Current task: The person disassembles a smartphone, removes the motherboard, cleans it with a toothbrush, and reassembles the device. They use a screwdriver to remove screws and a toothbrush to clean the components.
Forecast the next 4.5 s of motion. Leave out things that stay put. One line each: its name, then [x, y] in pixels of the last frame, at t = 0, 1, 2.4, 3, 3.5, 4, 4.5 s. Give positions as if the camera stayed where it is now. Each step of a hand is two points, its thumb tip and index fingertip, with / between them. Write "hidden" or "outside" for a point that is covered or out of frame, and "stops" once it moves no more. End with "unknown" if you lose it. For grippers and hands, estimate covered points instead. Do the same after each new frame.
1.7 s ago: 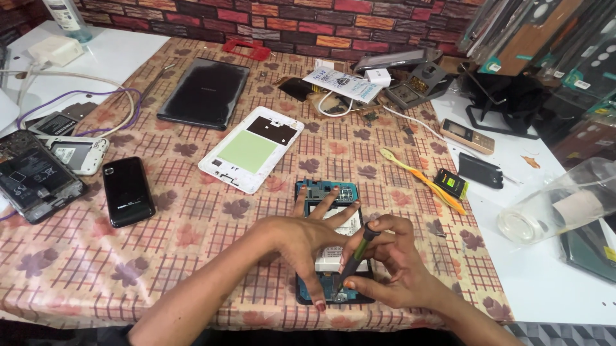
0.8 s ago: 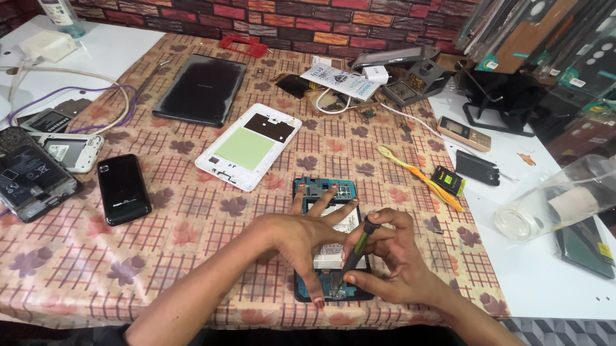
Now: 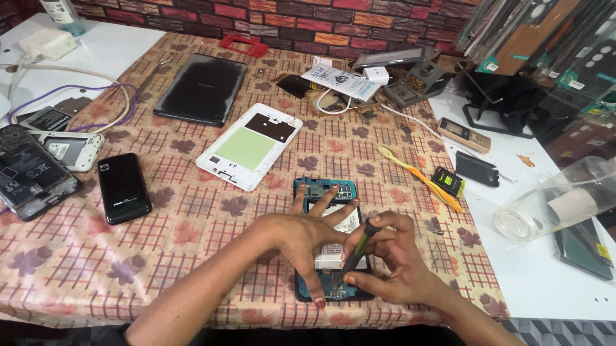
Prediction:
black and green screwdriver: [357, 252] [358, 273] [352, 243] [354, 243] [355, 241] [375, 177] [361, 144]
left hand: [306, 308]/[354, 245] [304, 303]/[366, 242] [275, 183]/[267, 173] [265, 169]/[265, 166] [254, 165]/[257, 162] [317, 186]/[312, 171] [318, 189]/[324, 153]
right hand: [349, 277]/[370, 222] [363, 291]/[373, 265] [352, 263]/[365, 212] [349, 262]/[366, 208] [351, 260]/[367, 206] [364, 192]/[393, 147] [348, 152]/[385, 115]

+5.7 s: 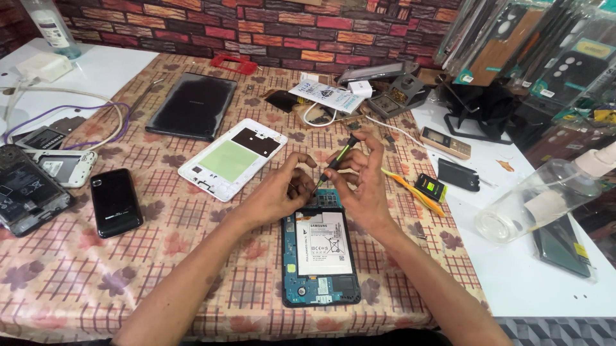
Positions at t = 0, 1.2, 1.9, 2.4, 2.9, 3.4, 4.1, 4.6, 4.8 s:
black and green screwdriver: [338, 160] [341, 161] [325, 162] [315, 157] [315, 158] [313, 159] [311, 162] [308, 164] [303, 163]
left hand: [305, 199]/[311, 165] [312, 207]/[315, 192] [298, 203]/[285, 190] stops
right hand: [330, 172]/[355, 132] [338, 168]/[358, 131] [321, 172]/[345, 136] [312, 165]/[331, 125] [312, 168]/[331, 126] [311, 170]/[327, 128] [310, 169]/[324, 131] [298, 169]/[315, 140] [300, 171]/[312, 142]

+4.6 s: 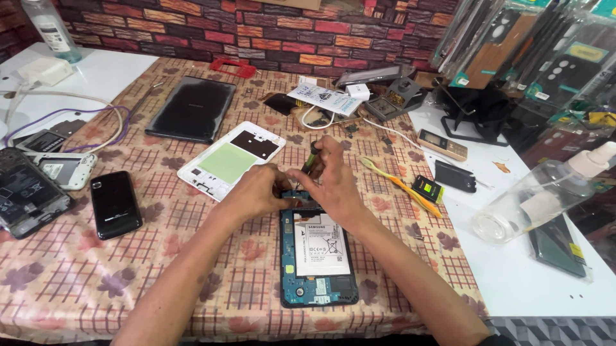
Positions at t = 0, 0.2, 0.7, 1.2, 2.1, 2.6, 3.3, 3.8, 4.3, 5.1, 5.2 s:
black and green screwdriver: [308, 165] [303, 165] [308, 164] [303, 163] [303, 165] [335, 148] [316, 249] [314, 252] [315, 258] [323, 290] [327, 274]
left hand: [295, 205]/[286, 188] [297, 206]/[286, 190] [280, 182]/[287, 179] [273, 172]/[278, 169] [284, 193]/[291, 186] [287, 194]/[294, 189] [283, 201]/[291, 193] [294, 203]/[290, 192] [294, 204]/[292, 192] [315, 237]/[330, 207] [313, 245]/[339, 211]
right hand: [298, 170]/[315, 142] [301, 172]/[312, 144] [302, 169]/[318, 141] [306, 173]/[311, 143] [297, 176]/[312, 147] [326, 159]/[359, 124] [323, 268]/[313, 215] [323, 271]/[314, 222] [322, 276]/[314, 227] [323, 307]/[329, 285] [315, 309]/[331, 267]

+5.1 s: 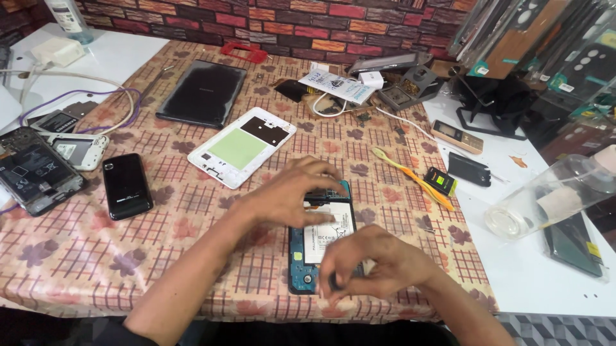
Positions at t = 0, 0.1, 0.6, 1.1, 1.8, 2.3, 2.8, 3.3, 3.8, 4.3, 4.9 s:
black and green screwdriver: [336, 280] [340, 264] [344, 265] [340, 266] [339, 229] [341, 229] [376, 186] [376, 190] [370, 196] [356, 238] [342, 247]
opened tablet with blue board and white battery: [324, 237] [324, 237] [324, 237] [327, 236] [330, 209] stops
left hand: [327, 225]/[342, 195] [324, 234]/[351, 200] [326, 218]/[335, 202] [304, 303]/[357, 250] [315, 253]/[321, 233] [321, 264]/[317, 235] [316, 263]/[321, 253] [316, 259]/[321, 252] [322, 261]/[328, 251] [312, 260]/[330, 243] [309, 257]/[326, 240]
right hand: [336, 296]/[343, 275] [327, 298]/[345, 257] [335, 287]/[353, 262] [346, 281]/[346, 249] [352, 259]/[353, 214] [351, 234]/[349, 204] [384, 190]/[403, 148] [382, 193]/[401, 150] [371, 200]/[376, 157] [348, 261]/[339, 256] [336, 268]/[336, 250]

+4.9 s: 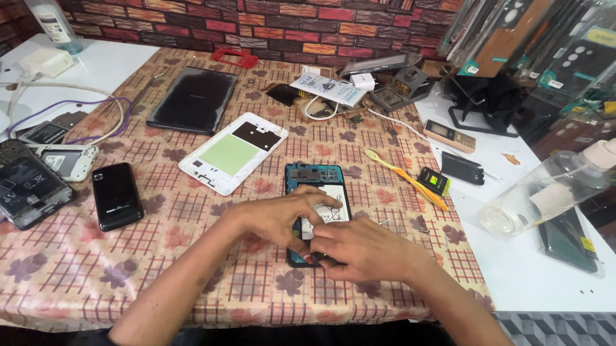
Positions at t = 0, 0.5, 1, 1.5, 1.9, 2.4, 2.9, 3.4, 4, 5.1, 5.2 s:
black and green screwdriver: [332, 252] [338, 253] [335, 250] [382, 186] [366, 175] [338, 167] [314, 151] stops
opened tablet with blue board and white battery: [320, 214] [320, 214] [320, 214] [323, 213] [323, 219] [328, 243] stops
left hand: [300, 263]/[317, 245] [301, 269]/[320, 244] [301, 268]/[323, 242] [299, 187]/[306, 168] [294, 193]/[294, 150] [301, 215]/[309, 155] [297, 193]/[302, 150] [294, 184]/[305, 148] stops
right hand: [326, 273]/[326, 255] [331, 268]/[328, 256] [330, 266]/[327, 252] [398, 206]/[386, 186] [375, 193]/[355, 154] [331, 168]/[350, 132] [303, 151]/[320, 119] [303, 154]/[320, 122] [306, 152]/[327, 120] [313, 154]/[324, 124] [320, 154]/[326, 122]

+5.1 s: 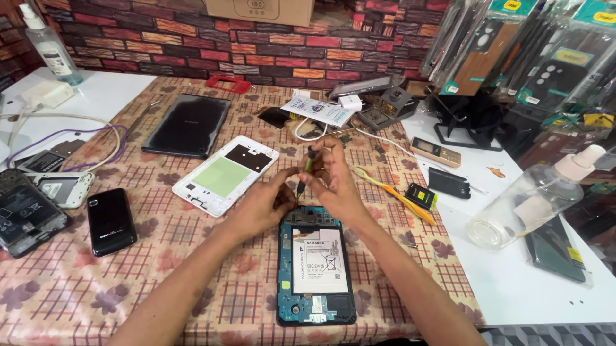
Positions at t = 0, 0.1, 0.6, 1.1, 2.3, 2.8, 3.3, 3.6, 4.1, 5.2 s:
black and green screwdriver: [305, 174] [307, 174] [307, 171] [308, 172] [314, 164] [314, 167] [314, 168] [313, 173] stops
left hand: [290, 204]/[296, 170] [290, 205]/[296, 169] [285, 195]/[289, 176] [290, 205]/[292, 200] [288, 206]/[293, 188] [289, 204]/[298, 193] [291, 205]/[294, 191] [294, 201]/[293, 192] [288, 206]/[292, 201] [288, 205]/[293, 200]
right hand: [305, 176]/[314, 148] [311, 177]/[315, 147] [307, 174]/[319, 147] [301, 177]/[316, 147] [311, 171]/[323, 130] [308, 176]/[318, 134] [308, 176]/[318, 134] [305, 173]/[321, 139] [301, 175]/[318, 144] [311, 174]/[323, 147]

